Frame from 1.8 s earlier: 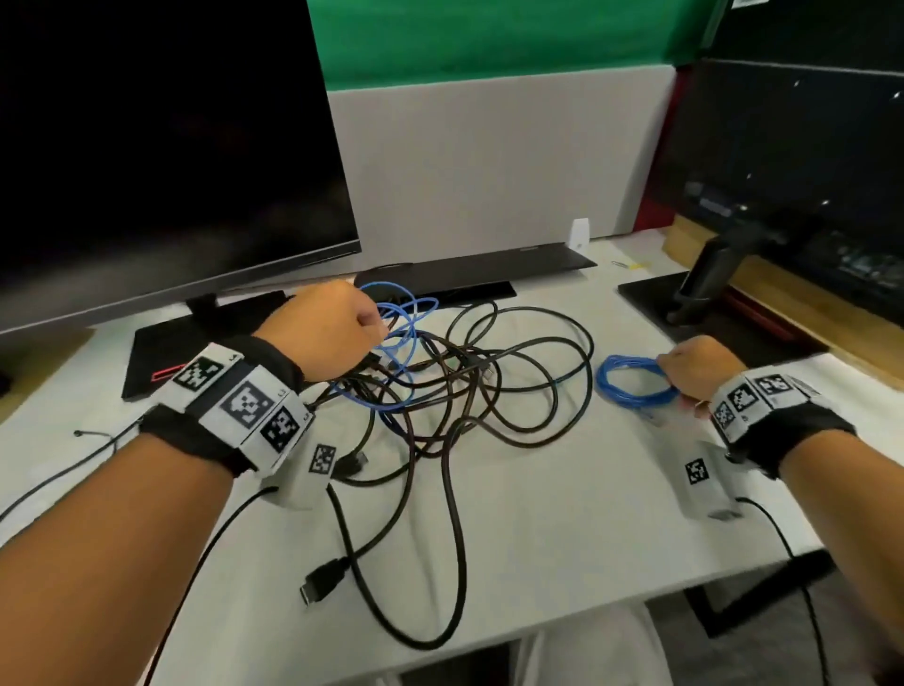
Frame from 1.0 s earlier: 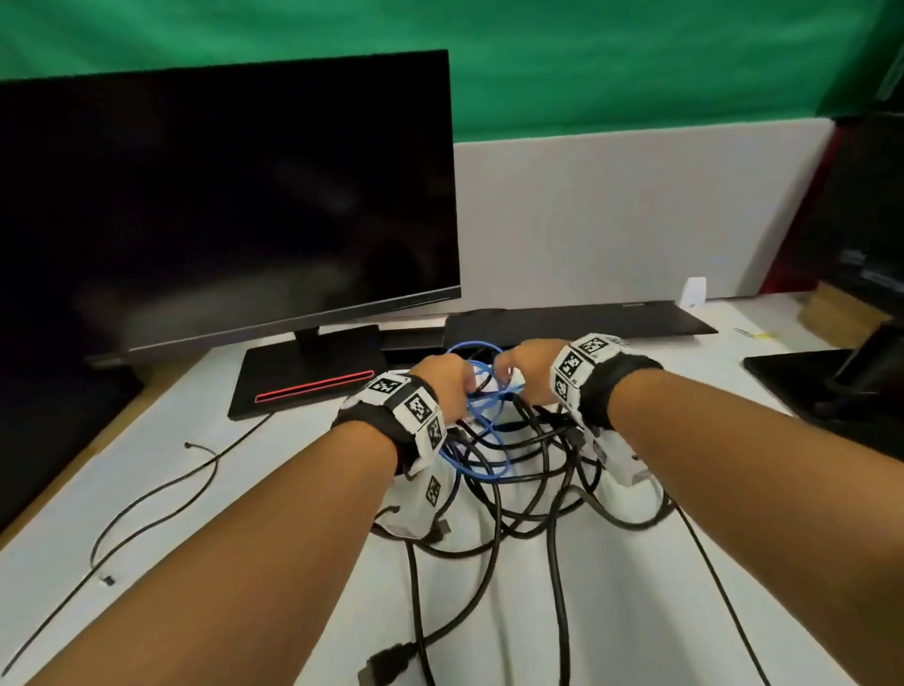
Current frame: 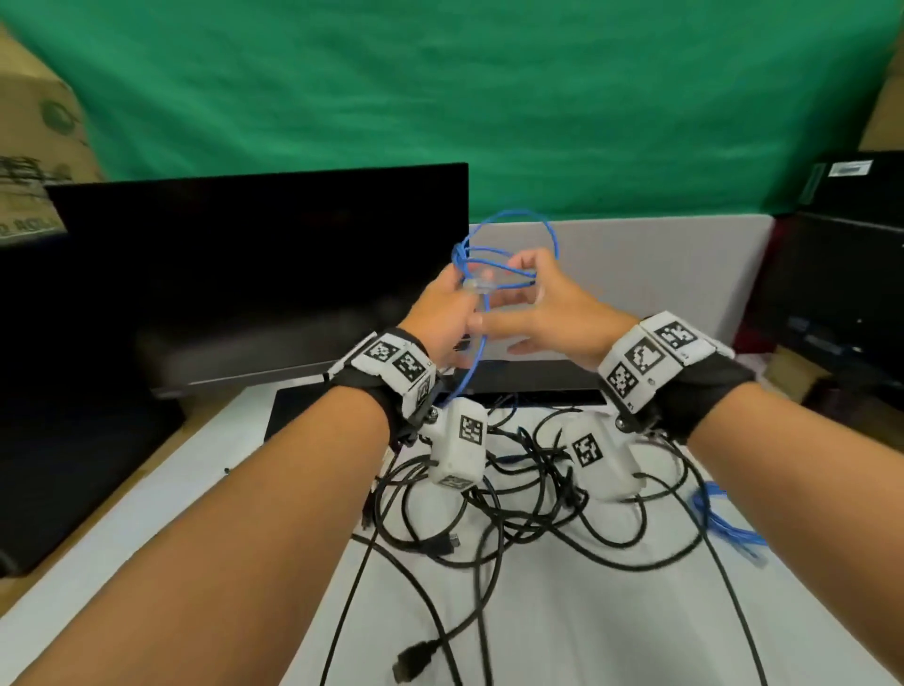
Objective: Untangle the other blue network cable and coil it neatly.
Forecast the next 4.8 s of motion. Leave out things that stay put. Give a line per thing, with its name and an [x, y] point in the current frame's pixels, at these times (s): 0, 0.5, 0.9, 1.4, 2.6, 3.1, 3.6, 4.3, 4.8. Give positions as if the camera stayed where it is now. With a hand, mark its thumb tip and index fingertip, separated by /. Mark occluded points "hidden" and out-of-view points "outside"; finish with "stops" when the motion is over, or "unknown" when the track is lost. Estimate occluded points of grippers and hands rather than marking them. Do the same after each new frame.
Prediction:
blue network cable: [494, 276] [531, 285] [532, 307] [559, 385] [426, 626] outside outside outside outside
left hand: [501, 275]/[504, 273] [459, 438]/[455, 393] [407, 387]/[401, 394] [423, 267]/[470, 300] [283, 531]/[300, 550] [413, 598]/[435, 624] [464, 657]/[509, 620] [427, 613]/[460, 629] [466, 673]/outside
right hand: [470, 323]/[501, 280] [559, 297]/[538, 285] [585, 314]/[560, 309] [609, 419]/[600, 408] [698, 667]/[624, 607] outside [608, 561]/[526, 559] [550, 625]/[566, 658] [667, 494]/[692, 610]

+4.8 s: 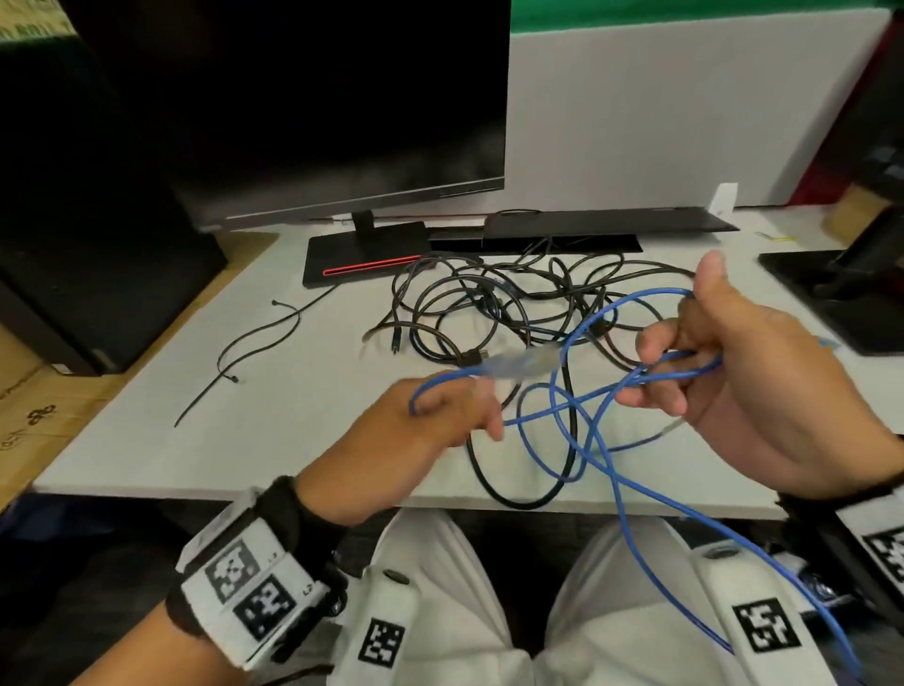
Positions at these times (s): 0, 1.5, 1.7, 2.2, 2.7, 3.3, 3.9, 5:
blue network cable: [593, 410] [570, 450] [600, 473] [543, 407] [527, 388] [581, 455] [478, 365] outside
left hand: [500, 398]/[496, 436] [506, 426]/[483, 410] [616, 528]/[593, 483] [490, 434]/[480, 439] [404, 311]/[442, 324] [513, 363]/[532, 330] [343, 269]/[382, 289] [617, 527]/[627, 673]
right hand: [705, 250]/[709, 346] [663, 275]/[700, 324] [659, 265]/[672, 315] [665, 283]/[675, 322] [685, 293]/[644, 331] [599, 363]/[590, 334] [612, 341]/[597, 376] [607, 544]/[581, 516]

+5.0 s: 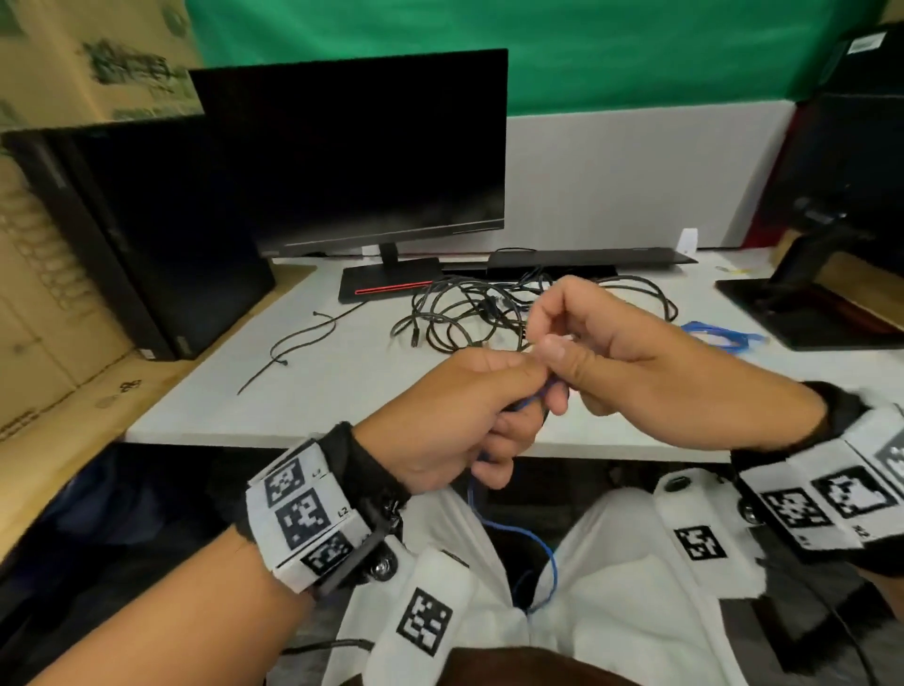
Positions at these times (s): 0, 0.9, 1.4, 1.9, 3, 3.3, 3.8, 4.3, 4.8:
blue network cable: [516, 446] [533, 407] [479, 456] [555, 445] [503, 448] [504, 424] [553, 399] [474, 394] [502, 462]
left hand: [552, 352]/[553, 412] [496, 392]/[495, 424] [431, 296]/[446, 332] [534, 440]/[524, 487] [471, 296]/[491, 400] [486, 309]/[485, 380] [509, 384]/[492, 445] [442, 296]/[440, 357] [521, 402]/[465, 448]
right hand: [539, 338]/[531, 344] [558, 358]/[537, 364] [491, 472]/[532, 526] [538, 362]/[586, 389] [503, 407]/[485, 418] [522, 345]/[532, 391] [612, 290]/[605, 309] [459, 478]/[495, 532] [534, 390]/[593, 416]

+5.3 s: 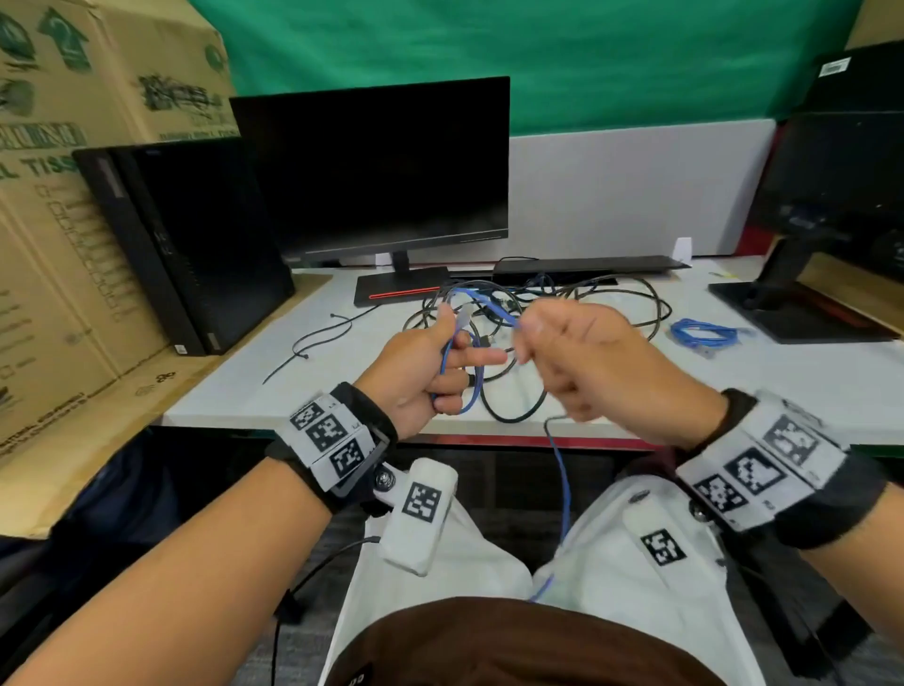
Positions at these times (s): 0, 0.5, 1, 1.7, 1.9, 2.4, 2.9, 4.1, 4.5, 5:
blue network cable: [480, 347] [491, 343] [516, 356] [469, 319] [497, 340] [503, 359] [518, 370] [539, 396] [524, 387] [521, 391]
left hand: [443, 302]/[457, 344] [458, 265]/[480, 305] [507, 315]/[510, 416] [421, 247]/[437, 310] [464, 257]/[439, 329] [456, 258]/[434, 344] [499, 276]/[460, 349] [527, 303]/[483, 378] [502, 289]/[463, 367] [505, 303]/[480, 360]
right hand: [520, 319]/[527, 360] [481, 447]/[517, 483] [560, 299]/[538, 317] [525, 387]/[558, 413] [535, 327]/[519, 341] [546, 350]/[529, 360] [535, 349]/[505, 350] [566, 307]/[555, 317] [536, 340]/[516, 374] [506, 358]/[499, 338]

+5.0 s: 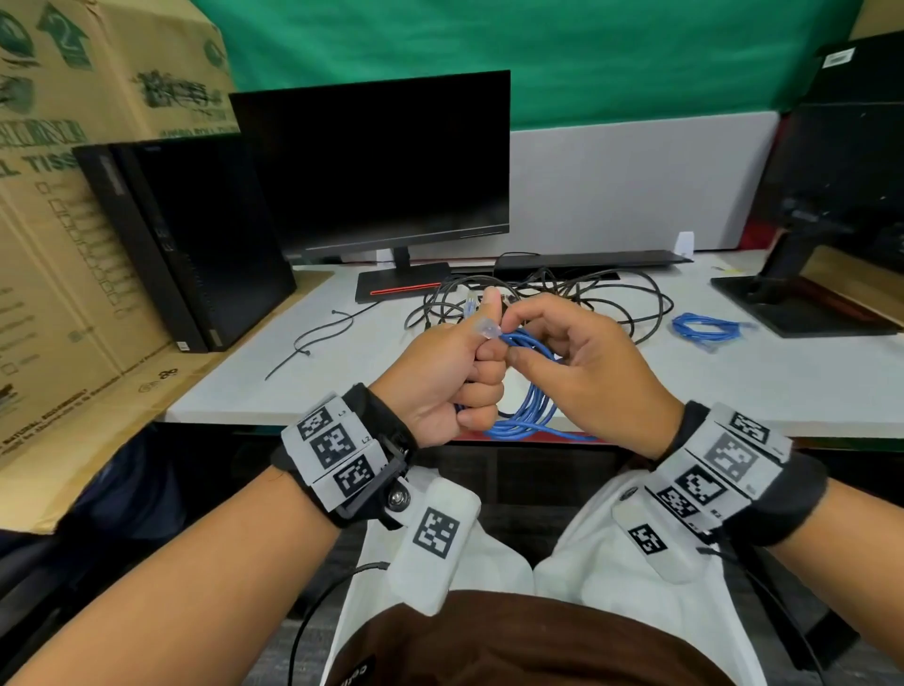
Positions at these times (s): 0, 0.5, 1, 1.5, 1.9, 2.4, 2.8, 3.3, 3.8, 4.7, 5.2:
blue network cable: [523, 385] [523, 399] [538, 397] [523, 378] [523, 393] [517, 425] [550, 390] [539, 422] [546, 393] [521, 370] [528, 379]
left hand: [506, 297]/[481, 354] [503, 287]/[489, 361] [563, 352]/[527, 389] [526, 318]/[514, 365] [524, 319]/[526, 352] [508, 341]/[521, 369] [542, 359]/[552, 362] [557, 368]/[541, 382] [537, 348]/[526, 334] [507, 313]/[528, 351] [511, 317]/[500, 348]
right hand: [508, 352]/[500, 332] [522, 337]/[507, 326] [585, 251]/[570, 257] [543, 334]/[545, 363] [512, 361]/[525, 323] [492, 315]/[514, 319] [571, 250]/[580, 270] [522, 310]/[526, 339] [528, 317]/[536, 363] [527, 333]/[526, 359] [522, 313]/[529, 345]

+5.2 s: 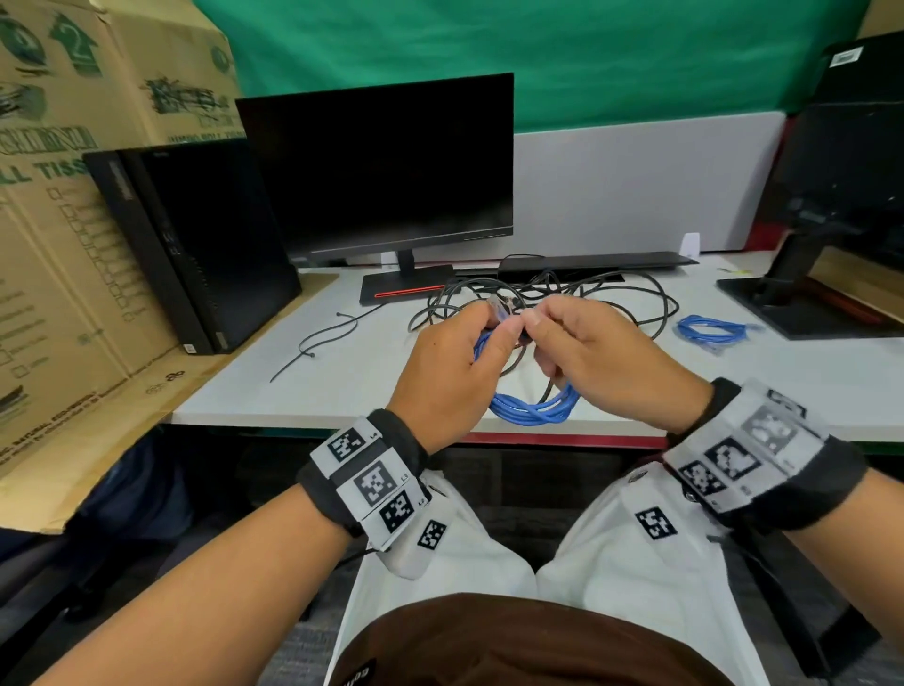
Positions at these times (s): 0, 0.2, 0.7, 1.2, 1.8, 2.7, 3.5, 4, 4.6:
blue network cable: [530, 382] [524, 386] [523, 401] [510, 365] [523, 358] [528, 339] [546, 346] [538, 346] [599, 324]
left hand: [512, 320]/[502, 351] [512, 323]/[501, 359] [513, 330]/[504, 379] [506, 337]/[496, 351] [501, 311]/[522, 337] [494, 304]/[516, 300] [522, 329]/[523, 304] [523, 319]/[523, 315] [594, 299]/[591, 294]
right hand: [523, 316]/[531, 348] [517, 348]/[516, 347] [507, 363]/[519, 370] [523, 342]/[526, 344] [550, 338]/[535, 335] [530, 341]/[521, 325] [548, 318]/[538, 308] [550, 336]/[553, 324] [614, 309]/[616, 321]

